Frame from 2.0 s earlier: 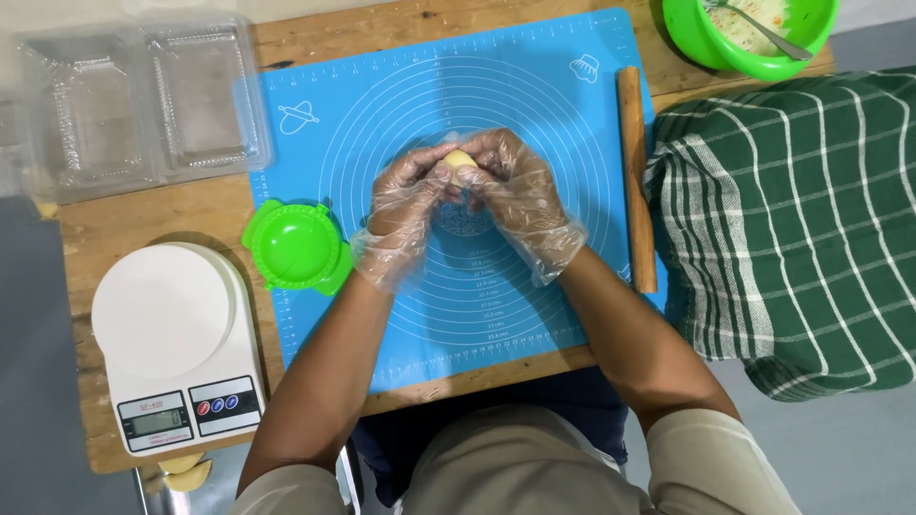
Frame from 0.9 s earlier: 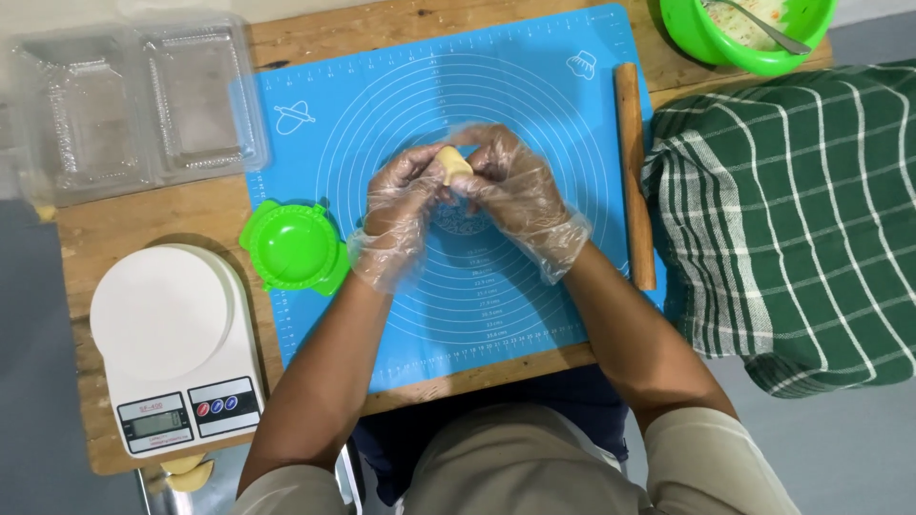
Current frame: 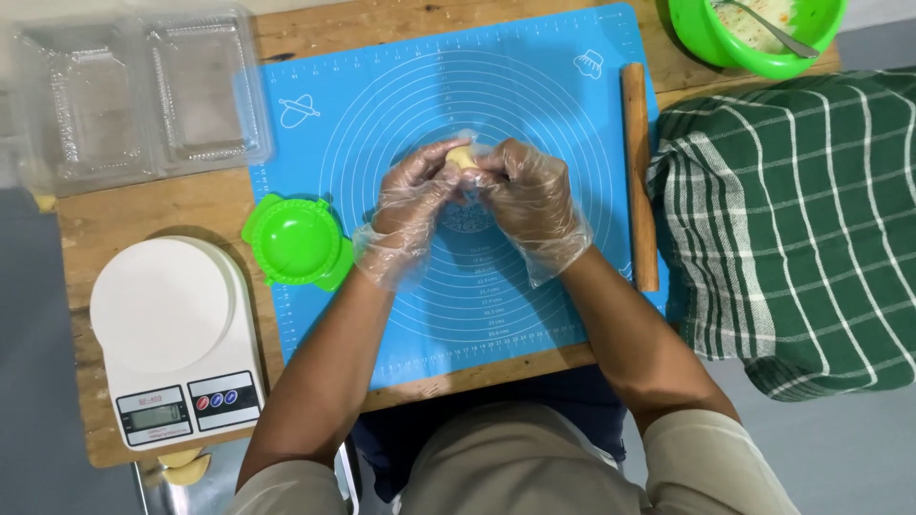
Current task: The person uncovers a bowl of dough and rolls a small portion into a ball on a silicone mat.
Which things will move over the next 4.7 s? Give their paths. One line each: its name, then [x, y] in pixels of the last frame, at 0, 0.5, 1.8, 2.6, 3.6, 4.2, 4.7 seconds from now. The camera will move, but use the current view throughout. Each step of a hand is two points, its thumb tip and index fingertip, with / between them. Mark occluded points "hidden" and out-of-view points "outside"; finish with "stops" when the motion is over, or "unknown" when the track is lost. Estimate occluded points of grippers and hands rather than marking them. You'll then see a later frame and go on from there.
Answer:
left hand: [465, 165]/[464, 138] [452, 158]/[451, 145] [454, 167]/[461, 173] [454, 156]/[465, 137] [449, 160]/[456, 162] [452, 160]/[452, 141] [457, 161]/[456, 146]
right hand: [470, 157]/[475, 153] [455, 166]/[459, 152] [446, 173]/[452, 166] [458, 164]/[462, 156] [433, 176]/[440, 152] [448, 172]/[455, 143] [464, 163]/[469, 153]

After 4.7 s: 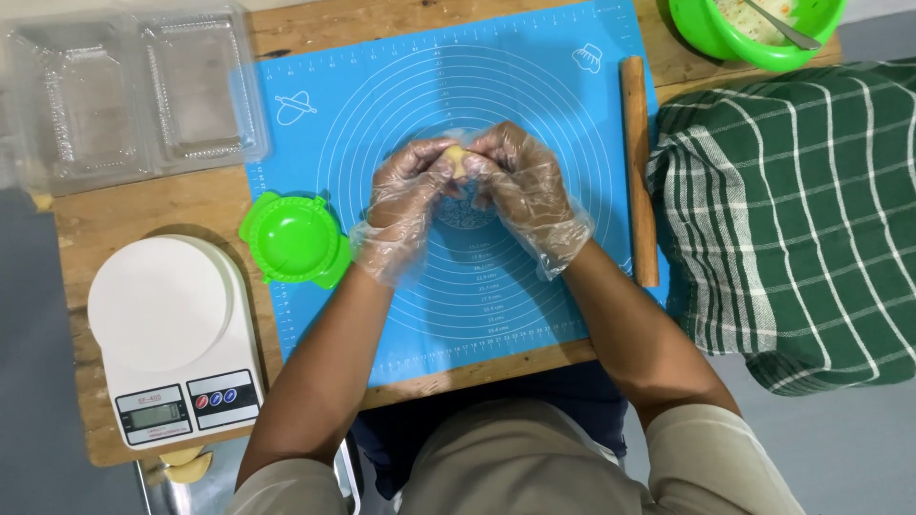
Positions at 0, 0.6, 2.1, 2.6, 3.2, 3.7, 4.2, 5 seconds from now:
left hand: [454, 158]/[453, 142] [461, 153]/[458, 138] [445, 161]/[442, 166] [455, 165]/[456, 152] [460, 171]/[454, 148] [457, 166]/[458, 151] [476, 183]/[460, 146] [448, 164]/[445, 142]
right hand: [461, 160]/[466, 150] [451, 160]/[459, 154] [445, 182]/[455, 142] [453, 162]/[455, 154] [466, 153]/[472, 155] [472, 150]/[479, 158] [472, 148]/[480, 159] [449, 167]/[460, 145]

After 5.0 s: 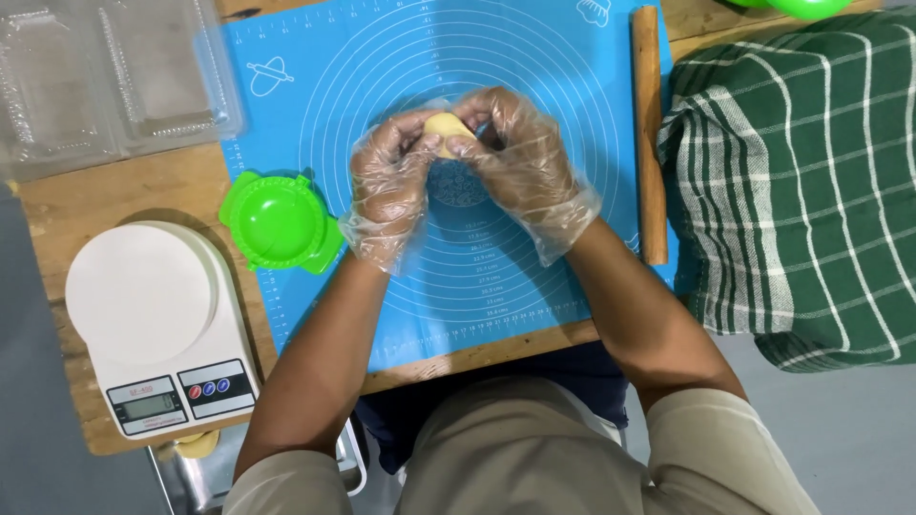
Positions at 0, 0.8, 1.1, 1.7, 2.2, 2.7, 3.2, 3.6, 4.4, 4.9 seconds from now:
small pale yellow dough piece: [448, 132] [454, 127] [451, 128] [451, 141] [446, 138] [452, 149] [453, 154] [449, 139] [446, 146] [456, 151]
left hand: [440, 136]/[436, 112] [454, 141]/[452, 120] [455, 134]/[452, 123] [428, 135]/[439, 135] [420, 122]/[426, 116] [442, 128]/[443, 125] [461, 136]/[476, 143] [435, 136]/[449, 138] [428, 136]/[437, 143] [433, 138]/[447, 150]
right hand: [441, 140]/[451, 116] [442, 139]/[467, 137] [452, 132]/[466, 134] [439, 147]/[436, 109] [438, 135]/[450, 121] [457, 131]/[457, 144] [448, 143]/[464, 145] [451, 139]/[448, 102] [445, 136]/[460, 140] [428, 159]/[428, 126]

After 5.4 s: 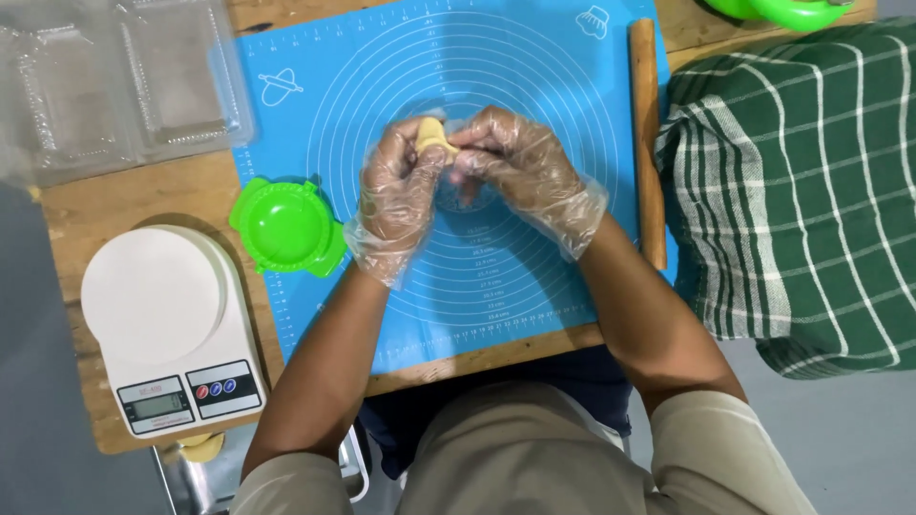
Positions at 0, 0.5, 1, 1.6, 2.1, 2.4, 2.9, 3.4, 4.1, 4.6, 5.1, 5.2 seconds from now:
small pale yellow dough piece: [434, 137] [453, 159] [452, 167] [456, 151] [457, 161] [447, 143] [455, 165] [441, 160] [443, 148] [451, 152] [446, 159] [447, 144]
left hand: [442, 145]/[437, 121] [475, 145]/[501, 158] [432, 149]/[448, 171] [465, 152]/[463, 140] [469, 165]/[460, 165] [483, 154]/[463, 136] [470, 150]/[489, 157] [422, 148]/[440, 153] [446, 155]/[453, 152] [443, 149]/[465, 146] [441, 144]/[445, 138] [457, 146]/[448, 133]
right hand: [452, 153]/[448, 140] [448, 137]/[448, 136] [434, 151]/[433, 137] [459, 143]/[459, 138] [450, 168]/[441, 142] [460, 134]/[465, 136] [438, 167]/[443, 152] [458, 156]/[450, 130] [456, 146]/[454, 142] [457, 138]/[453, 135] [448, 155]/[456, 153] [447, 134]/[456, 144]

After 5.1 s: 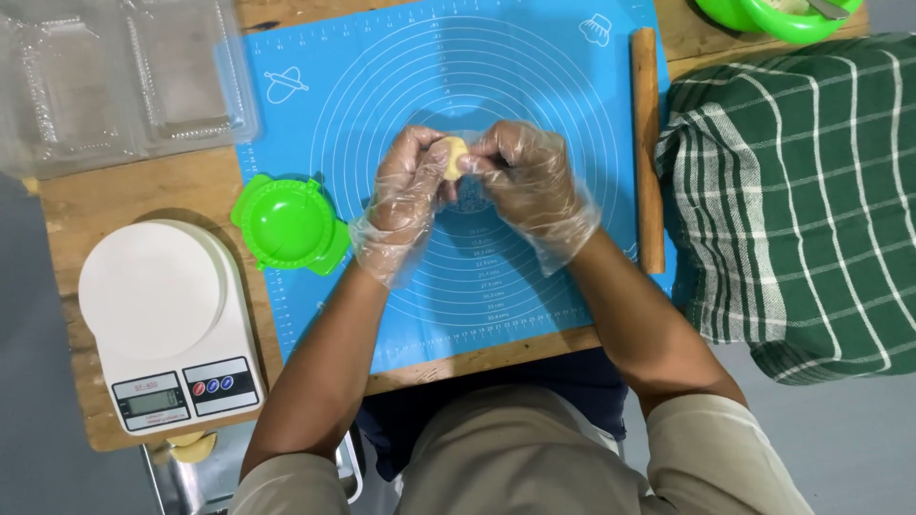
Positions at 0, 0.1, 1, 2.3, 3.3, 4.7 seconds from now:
left hand: [449, 142]/[453, 137] [465, 145]/[457, 132] [448, 152]/[452, 138] [476, 155]/[448, 132] [471, 152]/[474, 162] [468, 157]/[455, 141]
right hand: [456, 153]/[465, 151] [456, 132]/[465, 143] [456, 153]/[451, 129] [464, 139]/[464, 139] [453, 168]/[445, 134] [469, 137]/[463, 149]

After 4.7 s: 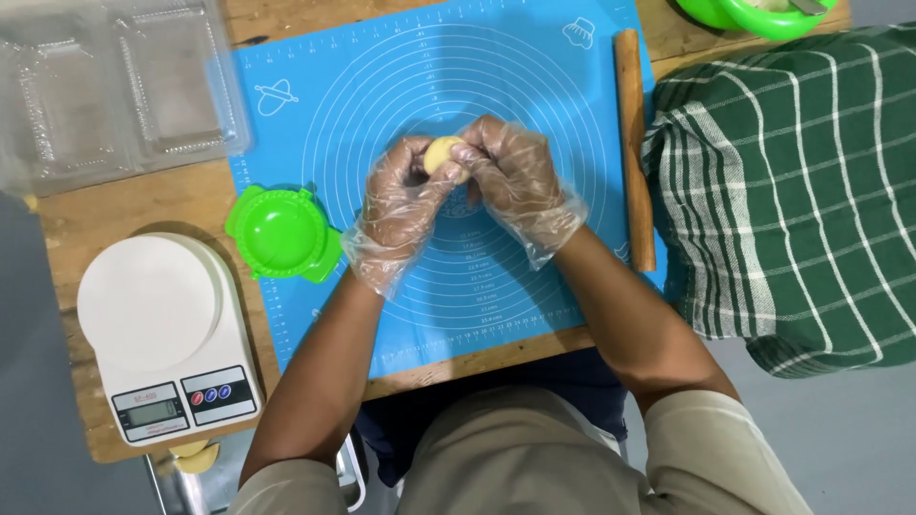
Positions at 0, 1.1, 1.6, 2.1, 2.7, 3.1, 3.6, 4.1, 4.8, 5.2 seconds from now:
left hand: [456, 163]/[443, 147] [451, 166]/[437, 152] [462, 171]/[432, 133] [438, 142]/[423, 118] [439, 151]/[434, 141] [450, 155]/[440, 124] [446, 155]/[437, 133] [458, 162]/[443, 151] [463, 165]/[440, 141] [444, 154]/[438, 147]
right hand: [457, 143]/[451, 155] [456, 149]/[459, 141] [458, 135]/[462, 127] [454, 149]/[451, 145] [451, 151]/[449, 143] [457, 138]/[458, 134] [454, 140]/[462, 136] [439, 146]/[448, 138] [452, 140]/[459, 136] [457, 136]/[464, 129]

